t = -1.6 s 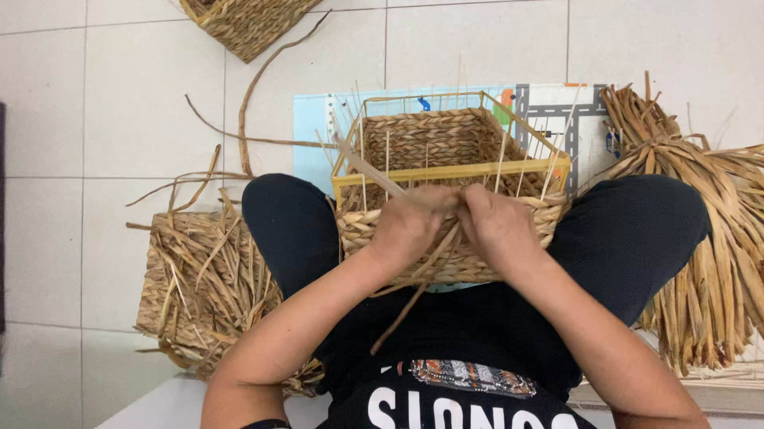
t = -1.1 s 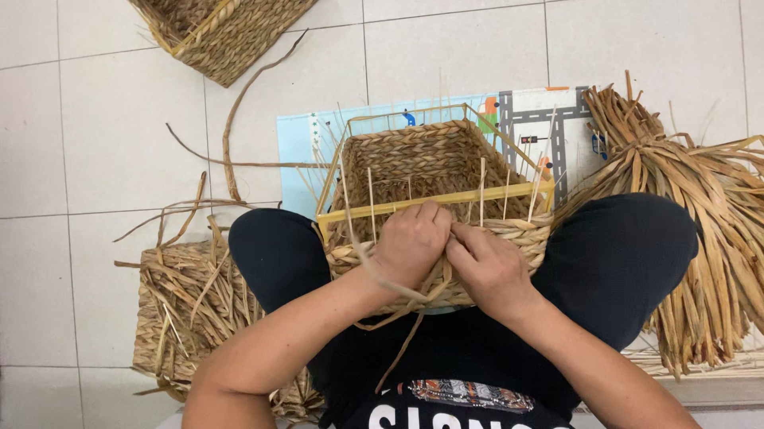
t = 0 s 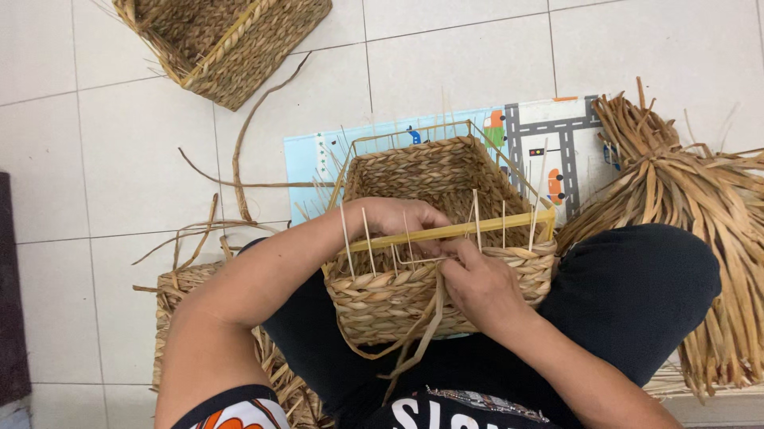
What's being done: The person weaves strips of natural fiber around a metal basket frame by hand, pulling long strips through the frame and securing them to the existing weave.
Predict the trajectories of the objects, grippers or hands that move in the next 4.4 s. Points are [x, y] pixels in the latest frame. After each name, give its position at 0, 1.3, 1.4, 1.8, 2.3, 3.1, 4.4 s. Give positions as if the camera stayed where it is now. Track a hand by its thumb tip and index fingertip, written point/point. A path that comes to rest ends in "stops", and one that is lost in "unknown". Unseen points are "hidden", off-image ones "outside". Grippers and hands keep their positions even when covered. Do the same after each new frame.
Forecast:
partly woven basket with metal frame: [436, 238] [435, 240] [432, 240] [435, 238] [436, 232] [432, 222] [421, 219]
long tan weaving strip: [424, 336] [400, 348] [395, 341] [399, 340] [385, 238] [353, 317] [387, 238]
second tan weaving strip: [382, 349] [366, 358] [360, 358] [365, 357] [396, 332] [387, 319] [394, 242]
left hand: [437, 249]/[456, 243] [426, 256]/[431, 251] [419, 259]/[419, 257] [437, 241]/[429, 257] [311, 114]/[325, 113] [401, 238]/[407, 232] [385, 244]/[387, 234]
right hand: [445, 272]/[446, 265] [440, 268]/[440, 255] [439, 267]/[441, 256] [420, 259]/[408, 254] [441, 266]/[439, 253] [410, 282]/[391, 259] [411, 249]/[403, 226]

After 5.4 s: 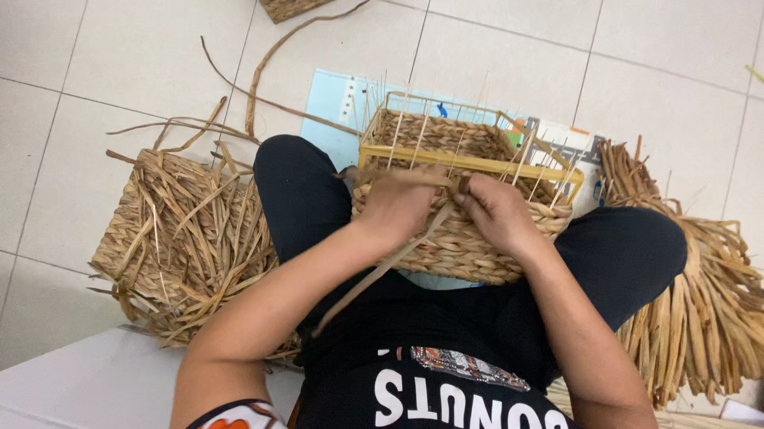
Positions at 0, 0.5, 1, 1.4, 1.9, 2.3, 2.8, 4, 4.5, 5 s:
partly woven basket with metal frame: [461, 193] [457, 187] [473, 187] [479, 193] [478, 200] [480, 193] [480, 194] stops
long tan weaving strip: [400, 176] [340, 189] [331, 204] [423, 202] [445, 203] [373, 131] [353, 185] [333, 214] [300, 227] [378, 192]
second tan weaving strip: [388, 265] [435, 213] [392, 263] [402, 269] [382, 236] [364, 205] hidden hidden hidden [421, 214]
left hand: [433, 191]/[438, 189] [449, 230]/[449, 219] [423, 196]/[429, 190] [430, 213]/[433, 209] [418, 200]/[422, 195] [431, 218]/[441, 203] [447, 216]/[443, 210] [399, 206]/[410, 194] [396, 197]/[407, 177] [410, 196]/[409, 204]
right hand: [458, 198]/[461, 197] [442, 196]/[448, 186] [464, 203]/[457, 187] [467, 191]/[465, 183] [466, 201]/[470, 185] [446, 200]/[452, 193] [458, 196]/[463, 189] [450, 196]/[448, 185] [424, 196]/[431, 195] [438, 206]/[436, 199]

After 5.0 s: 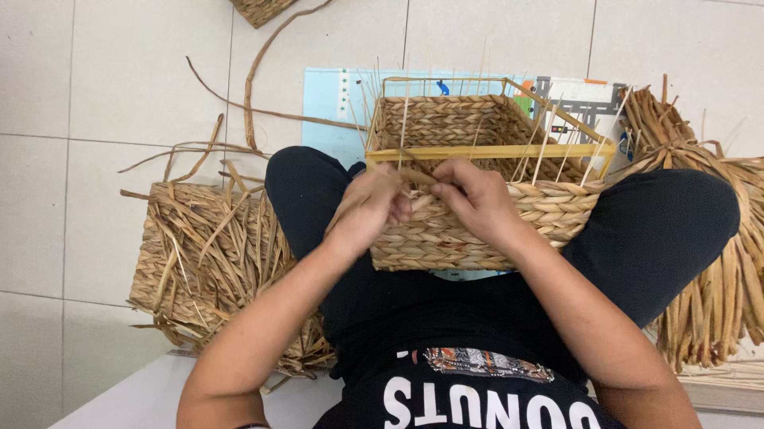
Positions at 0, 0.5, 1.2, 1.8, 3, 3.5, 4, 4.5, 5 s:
long tan weaving strip: [370, 188] [350, 210] [402, 197] [301, 161] [324, 204] [361, 190] [308, 195] [330, 87] [370, 77]
second tan weaving strip: [415, 205] hidden hidden hidden [381, 202] [355, 210] [330, 218] [306, 226] [360, 195]
left hand: [404, 187]/[404, 195] [412, 204]/[400, 157] [402, 223]/[394, 198] [377, 185]/[376, 172] [381, 202]/[366, 195] [364, 189]/[359, 188] [372, 210]/[365, 181] [374, 165]/[374, 163] [375, 161]/[379, 157]
right hand: [434, 193]/[431, 186] [416, 186]/[427, 181] [421, 176]/[417, 164] [401, 181]/[408, 177] [406, 178]/[402, 160] [402, 182]/[409, 169] [388, 178]/[389, 173] [386, 179]/[389, 179] [388, 189]/[383, 179]

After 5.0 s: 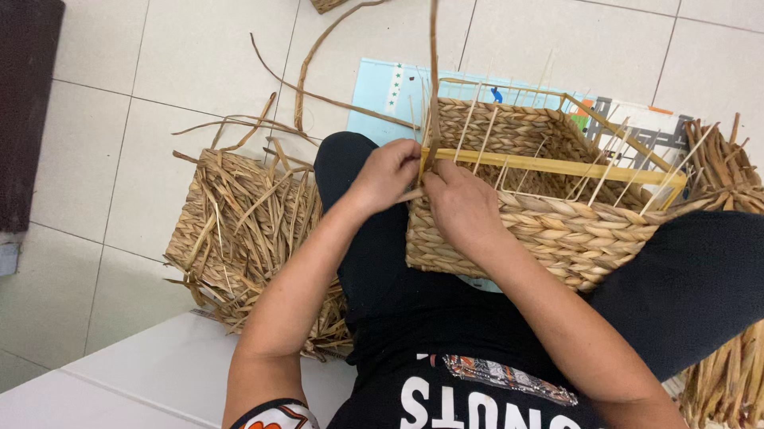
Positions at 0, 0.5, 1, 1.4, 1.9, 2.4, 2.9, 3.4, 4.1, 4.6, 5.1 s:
long tan weaving strip: [433, 83] [500, 172] [407, 166] [399, 153] [341, 158] [342, 174] [345, 175] [461, 289] [443, 279] stops
second tan weaving strip: [406, 197] [396, 207] [396, 212] [396, 212] [396, 212] [418, 219] [416, 211] [424, 206] [422, 134] [428, 131] [419, 125]
left hand: [421, 166]/[425, 162] [408, 168]/[412, 170] [388, 161]/[386, 151] [389, 176]/[379, 141] [358, 163]/[368, 153] [424, 195]/[427, 198] [427, 201]/[432, 193] [426, 210]/[414, 208] [424, 179]/[427, 167] [426, 181]/[426, 169] [426, 180]/[431, 158]
right hand: [433, 195]/[429, 184] [435, 194]/[430, 173] [433, 195]/[425, 172] [422, 175]/[415, 173] [418, 185]/[424, 178] [418, 180]/[419, 175] [415, 189]/[420, 183] [471, 207]/[456, 204] [456, 209]/[439, 187] [459, 179]/[453, 168] [440, 181]/[436, 174]

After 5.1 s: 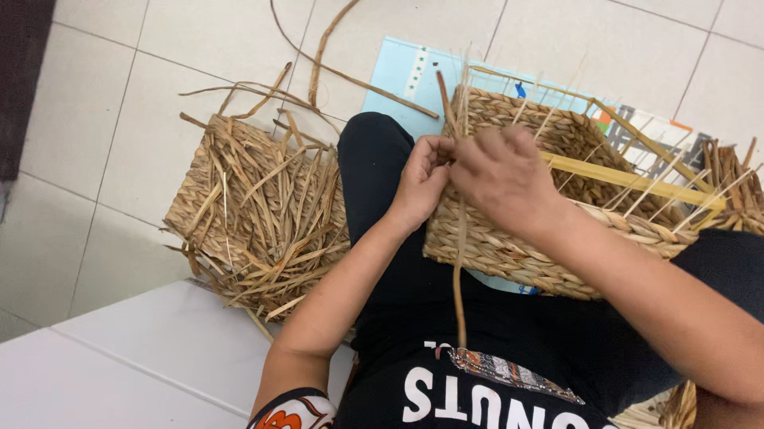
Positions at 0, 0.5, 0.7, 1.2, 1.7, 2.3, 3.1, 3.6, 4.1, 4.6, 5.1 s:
partly woven basket with metal frame: [561, 191] [559, 192] [556, 192] [558, 191] [512, 205] [496, 192] [520, 194] [540, 195] [559, 192] [549, 196] [533, 201]
long tan weaving strip: [458, 265] [455, 267] [454, 268] [449, 270] [443, 260] stops
second tan weaving strip: [446, 110] [457, 122] [454, 121] [461, 123] [500, 196] [511, 196] stops
handful of dried fiber strips: hidden hidden hidden hidden hidden [324, 275] [353, 270] [371, 267] [375, 269] [382, 271] [295, 262]
left hand: [446, 168]/[453, 146] [448, 172]/[455, 156] [447, 174]/[457, 155] [445, 177]/[452, 165] [451, 200]/[453, 175] [288, 277]/[279, 241] [333, 298]/[328, 285] [371, 295]/[356, 271] [372, 297]/[360, 283] [368, 300]/[367, 291] [293, 275]/[295, 271]
right hand: [467, 169]/[464, 163] [474, 169]/[475, 165] [471, 173]/[472, 169] [475, 186]/[478, 177] [481, 233]/[484, 225] [547, 254]/[553, 234] [582, 249]/[583, 240] [601, 257]/[608, 242] [628, 253]/[637, 238] [610, 257]/[614, 237] [581, 244]/[581, 233]

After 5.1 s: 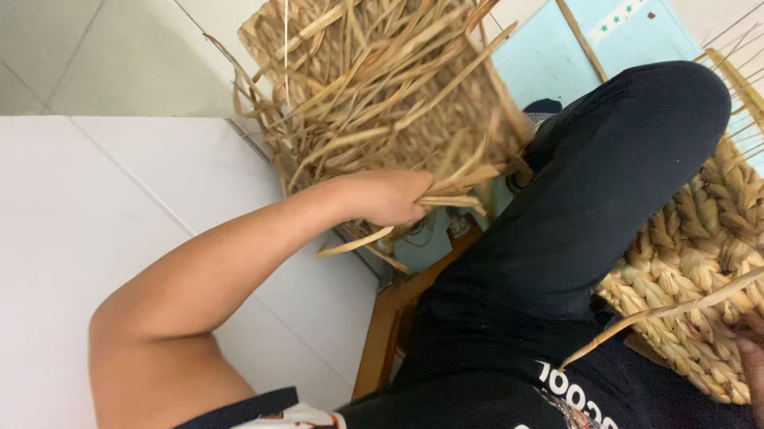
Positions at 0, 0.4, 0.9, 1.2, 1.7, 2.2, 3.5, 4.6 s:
partly woven basket with metal frame: [704, 256] [705, 246] [700, 245] [697, 239] [695, 239] [696, 246] outside outside
handful of dried fiber strips: [430, 200] [446, 299] [414, 61] [413, 86] stops
flat golden fiber strip: hidden hidden [363, 269] [363, 269] [363, 269] [371, 271] outside [661, 206]
left hand: [417, 213]/[414, 206] [426, 327]/[423, 321] [437, 61]/[431, 23] [342, 80]/[283, 43] [313, 150]/[279, 161] [365, 259]/[362, 252] [340, 77]/[346, 86] [390, 191]/[385, 188]
right hand: [737, 331]/[737, 317] [743, 331]/[737, 319] [723, 333]/[723, 327] [726, 329]/[729, 323] [728, 330]/[726, 320] [755, 346]/[748, 327] outside [571, 114]/[561, 119]

